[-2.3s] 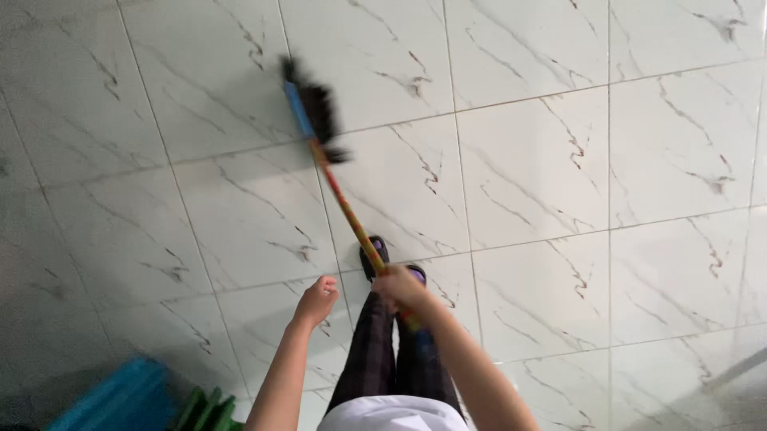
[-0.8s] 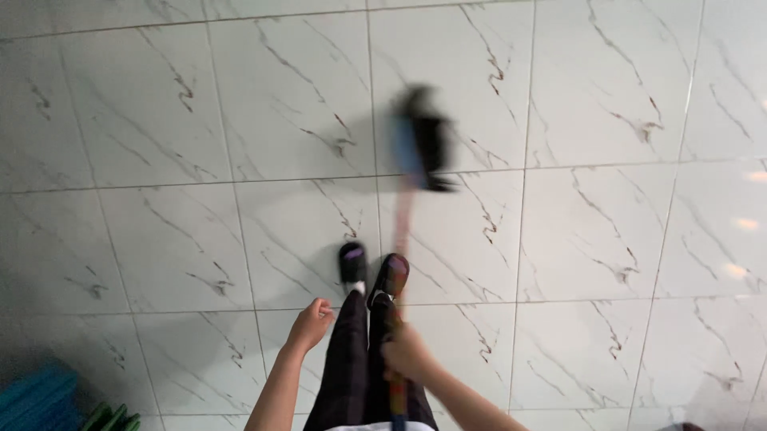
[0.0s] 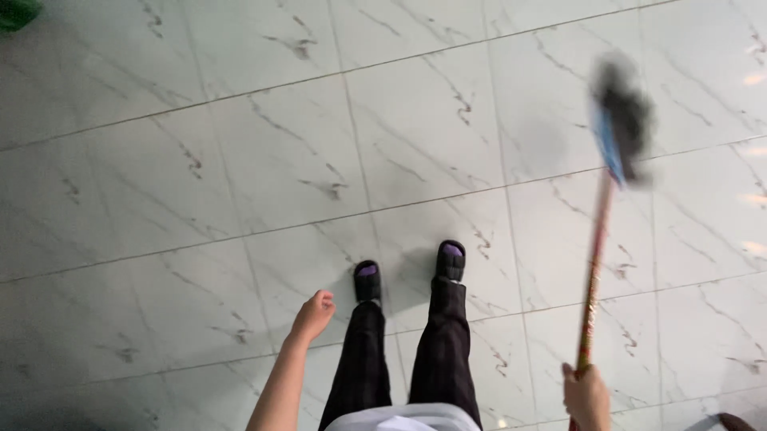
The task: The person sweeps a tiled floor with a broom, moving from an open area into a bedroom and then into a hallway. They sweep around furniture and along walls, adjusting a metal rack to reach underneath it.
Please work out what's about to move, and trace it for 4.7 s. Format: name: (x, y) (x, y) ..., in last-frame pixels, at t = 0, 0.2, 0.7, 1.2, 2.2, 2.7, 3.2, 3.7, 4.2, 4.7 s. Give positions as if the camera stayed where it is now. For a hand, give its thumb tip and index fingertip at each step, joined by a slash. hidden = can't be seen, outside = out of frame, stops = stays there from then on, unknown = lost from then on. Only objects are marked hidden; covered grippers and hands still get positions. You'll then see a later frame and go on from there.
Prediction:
broom with blue head and black bristles: (598, 245) (640, 292) (526, 212) (439, 178) (365, 179) (722, 176) (600, 137) (509, 97) (756, 202) (528, 139)
left hand: (334, 304)/(331, 296) (353, 299)/(351, 292) (429, 281)/(423, 276) (409, 278)/(404, 273) (371, 277)/(366, 271) (432, 232)/(424, 230) (490, 220)/(479, 219) (483, 216)/(471, 213) (498, 253)/(489, 248) (515, 211)/(505, 209)
right hand: (566, 364)/(573, 380) (617, 330)/(617, 342) (518, 294)/(521, 292) (522, 277)/(506, 259) (423, 260)/(426, 254) (684, 256)/(691, 271) (586, 208)/(587, 209) (579, 179)/(577, 182) (737, 240)/(736, 247) (563, 224)/(563, 218)

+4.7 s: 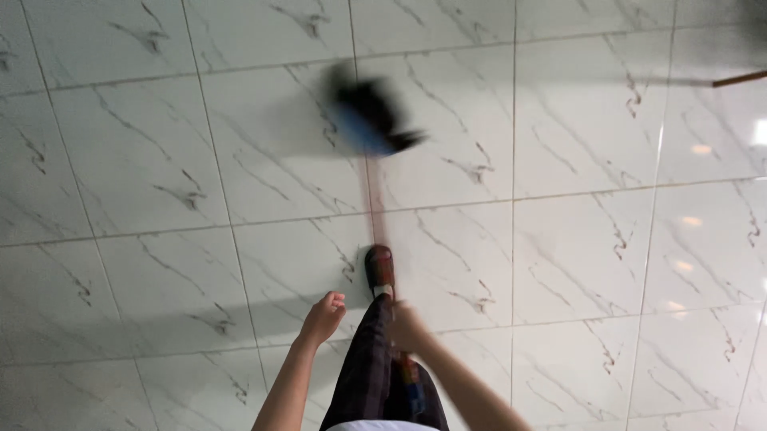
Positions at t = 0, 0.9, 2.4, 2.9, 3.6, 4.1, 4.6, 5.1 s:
broom with blue head and black bristles: (379, 227) (580, 211) (515, 82) outside outside outside outside hidden
left hand: (343, 308)/(343, 299) (401, 257)/(394, 253) (432, 142)/(421, 142) (394, 106)/(386, 109) (486, 16)/(475, 23) outside outside unknown
right hand: (391, 322)/(398, 312) (571, 269)/(573, 278) (525, 192)/(539, 184) (543, 69)/(527, 68) outside outside outside unknown

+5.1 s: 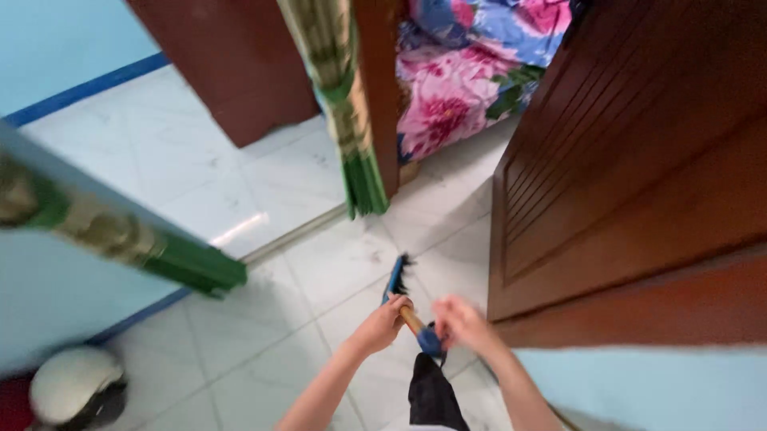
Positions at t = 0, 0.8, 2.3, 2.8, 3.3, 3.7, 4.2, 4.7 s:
broom with blue head and black bristles: (405, 311) (471, 121) (650, 18) outside outside outside outside outside
dark brown wooden door: (641, 168) (644, 65) (760, 74) outside hidden hidden hidden hidden
left hand: (402, 321)/(410, 310) (472, 123)/(475, 118) (648, 21)/(650, 23) outside outside outside outside outside
right hand: (438, 303)/(433, 311) (582, 34)/(583, 27) (751, 46)/outside outside outside outside outside outside

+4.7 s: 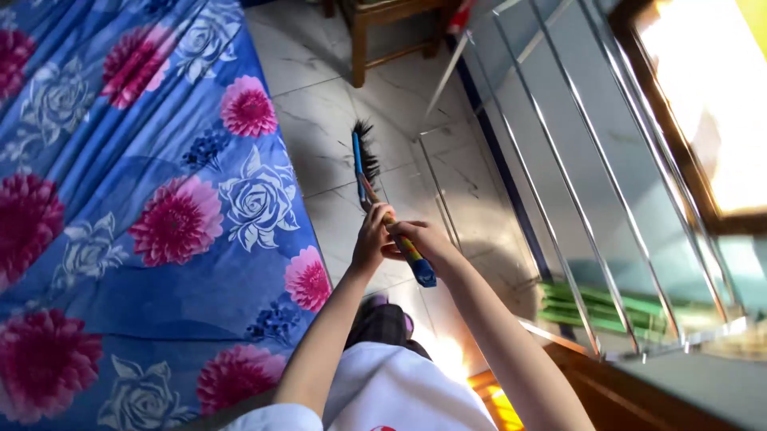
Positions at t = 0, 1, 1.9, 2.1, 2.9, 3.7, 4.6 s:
broom with blue head and black bristles: (378, 206) (325, 37) (336, 96) (362, 121) (345, 115) (347, 58) (333, 55)
left hand: (393, 223)/(394, 220) (295, 144)/(281, 136) (283, 145)/(259, 141) (285, 146)/(262, 139) (281, 150)/(260, 135) (285, 158)/(267, 144) (283, 154)/(268, 139)
right hand: (389, 226)/(391, 228) (357, 66)/(353, 57) (381, 115)/(373, 106) (417, 135)/(408, 123) (387, 119)/(383, 112) (364, 74)/(373, 81) (329, 66)/(328, 73)

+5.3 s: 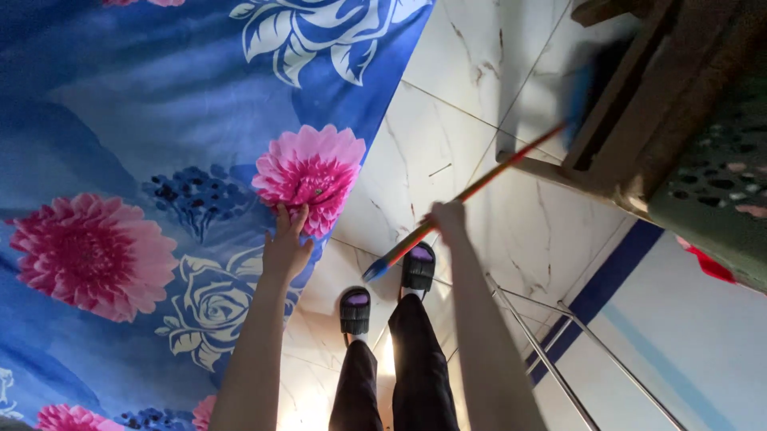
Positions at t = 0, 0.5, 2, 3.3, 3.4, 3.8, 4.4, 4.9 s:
broom with blue head and black bristles: (491, 175) (446, 277) (488, 244) (401, 379) (410, 364) (455, 290) outside (560, 373)
left hand: (311, 241)/(306, 205) (303, 297)/(289, 269) (285, 329)/(264, 297) (287, 385)/(279, 357) (275, 403)/(268, 376) outside/(268, 414) outside/(303, 411) outside/(307, 412)
right hand: (432, 208)/(435, 210) (445, 367)/(440, 349) (486, 335)/(492, 333) outside unknown

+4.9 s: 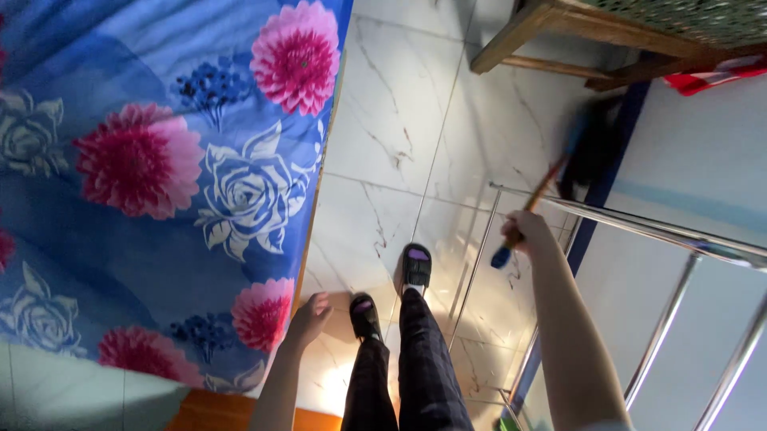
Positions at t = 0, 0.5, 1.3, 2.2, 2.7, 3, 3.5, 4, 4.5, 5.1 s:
broom with blue head and black bristles: (545, 186) (454, 245) (435, 250) (400, 259) (464, 301) (454, 208) (398, 333) (447, 386) (415, 389) (486, 290)
left hand: (333, 309)/(327, 295) (341, 326)/(335, 312) (307, 392)/(304, 379) (346, 418)/(343, 404) outside outside outside/(322, 425) outside outside (305, 346)/(301, 333)
right hand: (507, 215)/(510, 220) (431, 329)/(440, 321) (456, 323)/(461, 333) (475, 291)/(475, 283) (582, 335)/(581, 328) (546, 268)/(552, 257) (445, 392)/(442, 371) outside outside/(438, 425) (509, 351)/(510, 369)

